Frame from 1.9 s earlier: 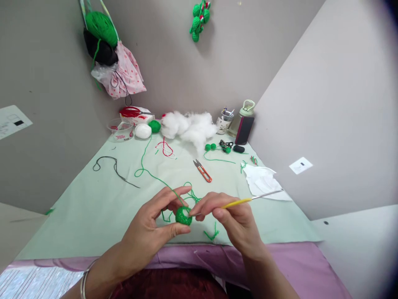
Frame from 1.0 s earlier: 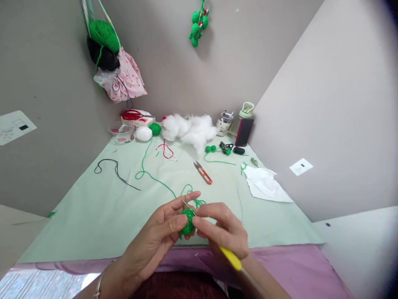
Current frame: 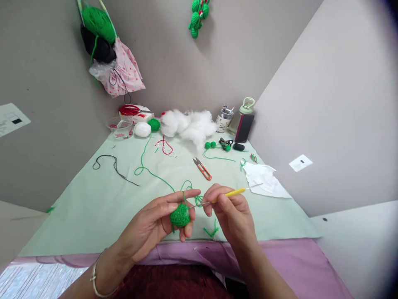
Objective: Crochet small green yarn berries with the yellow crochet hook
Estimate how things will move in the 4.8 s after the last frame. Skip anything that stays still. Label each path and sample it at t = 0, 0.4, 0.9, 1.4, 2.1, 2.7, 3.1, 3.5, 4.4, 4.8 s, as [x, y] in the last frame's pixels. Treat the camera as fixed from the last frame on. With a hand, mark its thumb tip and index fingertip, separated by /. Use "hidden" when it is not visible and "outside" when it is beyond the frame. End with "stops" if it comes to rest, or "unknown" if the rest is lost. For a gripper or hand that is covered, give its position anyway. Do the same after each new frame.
green crocheted berry: [180, 216] [189, 214] [188, 216] [183, 214] [185, 209] [182, 209] [184, 214] [182, 207] [179, 206] [180, 210]
yellow crochet hook: [233, 194] [226, 211] [221, 223] [212, 205] [217, 212] [215, 201] [216, 210] [222, 206] [209, 249] [230, 221]
left hand: [183, 202]/[200, 192] [193, 216]/[195, 189] [195, 226]/[191, 183] [191, 222]/[191, 190] [192, 215]/[185, 176] [183, 206]/[186, 183] [187, 213]/[183, 175] [187, 212]/[180, 175] [185, 206]/[176, 177] [182, 205]/[186, 182]
right hand: [219, 195]/[208, 202] [201, 208]/[189, 208] [194, 209]/[186, 208] [189, 200]/[183, 199] [194, 205]/[188, 201] [194, 202]/[191, 199] [192, 209]/[186, 205] [202, 203]/[195, 203] [189, 216]/[175, 215] [203, 213]/[194, 209]

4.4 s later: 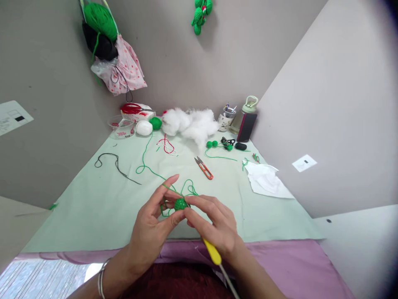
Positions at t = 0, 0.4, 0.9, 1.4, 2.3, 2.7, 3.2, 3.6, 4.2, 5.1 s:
green crocheted berry: [181, 205] [182, 210] [185, 207] [182, 208] [183, 208] [188, 210] [185, 210] [191, 214] stops
yellow crochet hook: [211, 249] [233, 222] [228, 197] [237, 201] [231, 203] [212, 249] [233, 197] [230, 218] [227, 200] [218, 250]
left hand: [187, 205]/[177, 176] [184, 205]/[188, 181] [190, 209]/[187, 180] [182, 199]/[190, 187] [191, 214]/[189, 186] [187, 202]/[193, 189] [189, 207]/[189, 183] [188, 202]/[194, 186] [196, 217]/[192, 186] [189, 203]/[194, 189]
right hand: [191, 216]/[177, 214] [205, 212]/[196, 209] [210, 197]/[199, 198] [220, 197]/[209, 199] [210, 203]/[198, 207] [195, 217]/[185, 212] [219, 198]/[207, 203] [205, 208]/[196, 202] [210, 201]/[200, 203] [199, 218]/[188, 213]

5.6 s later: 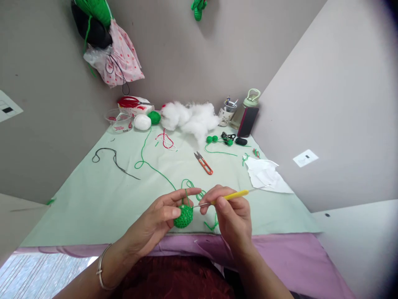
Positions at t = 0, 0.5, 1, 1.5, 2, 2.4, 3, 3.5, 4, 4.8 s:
green crocheted berry: [183, 216] [184, 209] [179, 214] [188, 212] [184, 207] [185, 208] [182, 200] [180, 208] [183, 208] [188, 207]
yellow crochet hook: [233, 196] [230, 194] [230, 197] [229, 199] [220, 260] [228, 202] [213, 241] [224, 234] [230, 226] [227, 226]
left hand: [183, 210]/[200, 191] [187, 213]/[192, 182] [180, 215]/[191, 187] [190, 219]/[196, 186] [188, 205]/[189, 183] [182, 200]/[191, 196] [182, 194]/[183, 193] [181, 194]/[179, 201] [184, 193]/[187, 198] [189, 200]/[194, 190]
right hand: [218, 198]/[208, 202] [216, 195]/[208, 199] [216, 198]/[207, 202] [214, 198]/[204, 201] [197, 226]/[194, 218] [215, 199]/[203, 198] [195, 221]/[187, 213] [198, 221]/[189, 216] [207, 216]/[197, 213] [205, 217]/[194, 210]

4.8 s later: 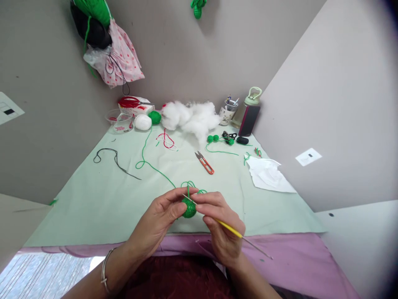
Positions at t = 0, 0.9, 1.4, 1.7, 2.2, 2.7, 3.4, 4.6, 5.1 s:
green crocheted berry: [188, 208] [187, 210] [185, 203] [189, 211] [184, 211] [180, 212] [186, 216] [186, 213] [184, 213]
yellow crochet hook: [228, 227] [236, 197] [229, 246] [219, 247] [239, 199] [236, 199] [229, 199] [230, 195] [234, 204]
left hand: [190, 200]/[195, 190] [192, 211]/[194, 183] [193, 206]/[185, 175] [191, 200]/[195, 183] [187, 194]/[195, 181] [185, 191]/[200, 188] [186, 197]/[197, 184] [198, 223]/[192, 180] [198, 223]/[193, 182]
right hand: [206, 217]/[195, 211] [224, 199]/[212, 205] [198, 224]/[187, 215] [196, 220]/[189, 216] [225, 199]/[213, 201] [223, 198]/[213, 201] [221, 200]/[211, 203] [221, 199]/[209, 208] [216, 209]/[202, 215]

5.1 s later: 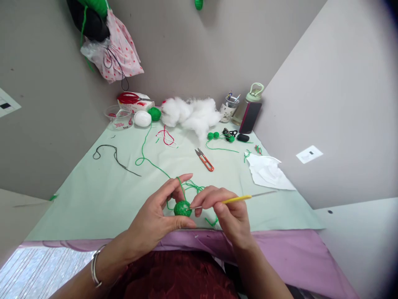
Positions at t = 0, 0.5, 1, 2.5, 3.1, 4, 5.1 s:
green crocheted berry: [183, 209] [182, 200] [186, 207] [189, 205] [184, 209] [188, 208] [190, 209]
yellow crochet hook: [234, 200] [220, 257] [220, 250] [224, 191] [229, 191] [232, 195] hidden
left hand: [197, 219]/[193, 178] [187, 198]/[185, 175] [188, 201]/[198, 183] [192, 207]/[197, 182] [185, 195]/[200, 188] [199, 215]/[194, 177] [189, 203]/[191, 179]
right hand: [215, 205]/[202, 211] [194, 220]/[183, 215] [196, 219]/[185, 218] [215, 191]/[208, 198] [218, 191]/[211, 197] [216, 198]/[209, 203] unknown

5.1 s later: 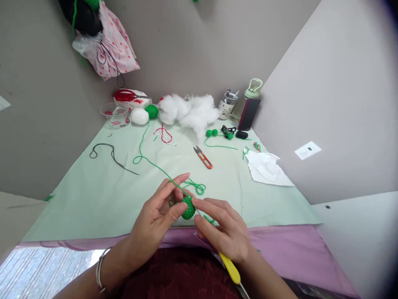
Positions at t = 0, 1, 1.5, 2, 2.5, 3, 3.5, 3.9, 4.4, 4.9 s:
green crocheted berry: [188, 208] [193, 214] [196, 214] [194, 214] [189, 207] [181, 211] [183, 210] [186, 213] [187, 210] [190, 205]
yellow crochet hook: hidden [241, 246] [248, 253] [242, 242] [245, 222] [239, 200] [231, 193] [228, 190] [226, 189] [230, 188]
left hand: [187, 201]/[189, 177] [197, 210]/[197, 177] [204, 218]/[191, 173] [193, 206]/[199, 182] [196, 209]/[187, 172] [184, 205]/[193, 182] [186, 196]/[200, 187] [189, 196]/[200, 186] [189, 194]/[200, 184] [188, 193]/[199, 185]

